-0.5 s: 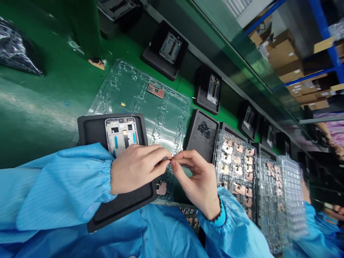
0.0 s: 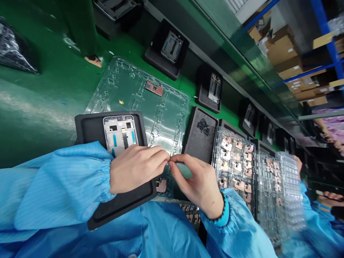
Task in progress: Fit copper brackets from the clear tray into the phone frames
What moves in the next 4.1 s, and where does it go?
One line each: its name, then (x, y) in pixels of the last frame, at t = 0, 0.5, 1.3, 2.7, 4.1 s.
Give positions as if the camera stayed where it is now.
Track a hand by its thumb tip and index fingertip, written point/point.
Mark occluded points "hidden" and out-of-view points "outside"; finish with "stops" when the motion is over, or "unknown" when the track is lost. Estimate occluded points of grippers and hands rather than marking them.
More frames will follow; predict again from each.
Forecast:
copper bracket: (166, 164) (168, 164) (168, 164) (158, 115) (110, 122)
left hand: (165, 160)/(163, 162) (163, 159)/(175, 152) (163, 161)/(182, 153) (148, 113)/(154, 90) (102, 149)/(110, 140)
right hand: (173, 163)/(170, 162) (175, 160)/(174, 163) (172, 157)/(173, 162) (154, 127)/(160, 116) (117, 128)/(109, 122)

